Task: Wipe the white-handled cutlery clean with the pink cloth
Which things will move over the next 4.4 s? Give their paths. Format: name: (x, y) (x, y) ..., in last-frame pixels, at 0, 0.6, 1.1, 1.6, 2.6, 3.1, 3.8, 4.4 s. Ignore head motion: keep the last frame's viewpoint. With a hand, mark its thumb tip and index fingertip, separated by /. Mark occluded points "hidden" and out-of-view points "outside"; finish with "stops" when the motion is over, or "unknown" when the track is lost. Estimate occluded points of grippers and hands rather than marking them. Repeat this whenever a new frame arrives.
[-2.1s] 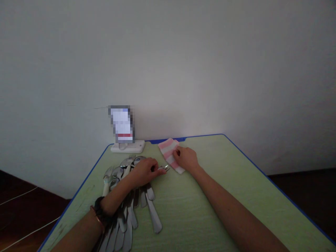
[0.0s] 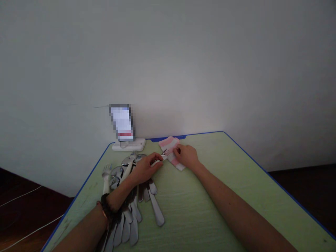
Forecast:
white-handled fork: (160, 158) (156, 155) (156, 154) (150, 148) (160, 151) (156, 150) (149, 149) (139, 146)
pink and white striped cloth: (172, 151) (172, 151) (172, 151) (164, 149) (172, 146) (171, 141) (171, 151) (163, 162)
left hand: (161, 163)/(162, 160) (160, 158)/(161, 157) (157, 160)/(160, 154) (152, 161)/(154, 145) (162, 159)/(163, 159) unknown
right hand: (175, 149)/(177, 151) (175, 148)/(177, 152) (174, 149)/(177, 153) (166, 163)/(167, 156) (169, 151)/(167, 149) (178, 140)/(174, 140) (175, 142)/(165, 144) (167, 154)/(163, 147)

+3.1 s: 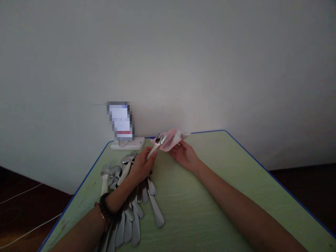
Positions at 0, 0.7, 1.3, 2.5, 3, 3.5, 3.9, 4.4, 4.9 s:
white-handled fork: (155, 149) (148, 147) (137, 145) (162, 150) (162, 155) (162, 150) (160, 149) (163, 152) (163, 151)
pink and white striped cloth: (171, 139) (171, 149) (162, 162) (168, 147) (167, 148) (168, 147) (171, 144) (170, 148) (171, 148)
right hand: (177, 139)/(173, 139) (175, 141)/(164, 143) (166, 153)/(162, 145) (173, 140)/(168, 145) (166, 147)/(168, 147) (174, 137)/(169, 142) (184, 135)/(171, 139) (175, 137)/(168, 142) (177, 135)/(169, 140)

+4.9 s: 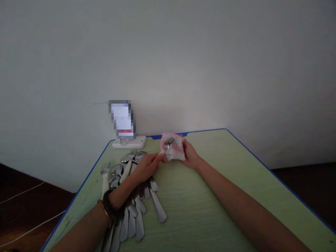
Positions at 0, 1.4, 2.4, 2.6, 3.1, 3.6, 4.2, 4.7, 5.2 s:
white-handled fork: (165, 150) (164, 150) (165, 151) (165, 151) (169, 152) (171, 154) (167, 154) stops
left hand: (163, 154)/(165, 163) (160, 156)/(162, 157) (165, 161)/(166, 152) (162, 161)/(167, 152) (168, 172)/(171, 155) (168, 177)/(173, 157) (169, 173)/(168, 164) (168, 169)/(171, 163) (167, 169)/(170, 162)
right hand: (179, 134)/(170, 139) (174, 146)/(169, 143) (181, 136)/(173, 137) (181, 135)/(171, 137) (179, 136)/(168, 139) (183, 134)/(173, 136) (180, 135)/(169, 139) (179, 135)/(168, 139) (177, 135)/(168, 139)

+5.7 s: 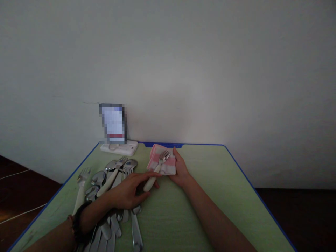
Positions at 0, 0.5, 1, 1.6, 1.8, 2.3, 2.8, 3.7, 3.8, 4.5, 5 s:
left hand: (148, 194)/(160, 175) (154, 197)/(160, 175) (154, 199)/(160, 177) (153, 198)/(157, 180) (153, 196)/(160, 174) (154, 194)/(160, 171) (155, 195)/(160, 170) (153, 198)/(159, 177) (153, 198)/(159, 176) (152, 190)/(154, 175) (152, 191)/(155, 179)

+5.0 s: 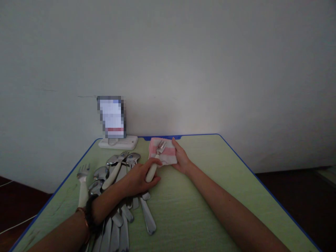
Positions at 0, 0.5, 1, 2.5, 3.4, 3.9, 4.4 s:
left hand: (158, 177)/(160, 166) (160, 177)/(159, 167) (160, 177)/(160, 167) (161, 180)/(159, 174) stops

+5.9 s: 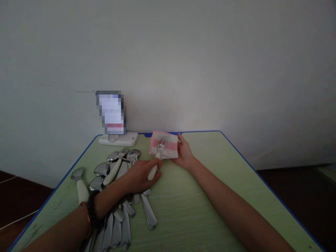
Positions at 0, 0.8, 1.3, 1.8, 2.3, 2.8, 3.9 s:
right hand: (176, 133)/(163, 136) (167, 138)/(162, 141) (171, 137)/(164, 137) (167, 143)/(162, 142) (170, 138)/(163, 138) stops

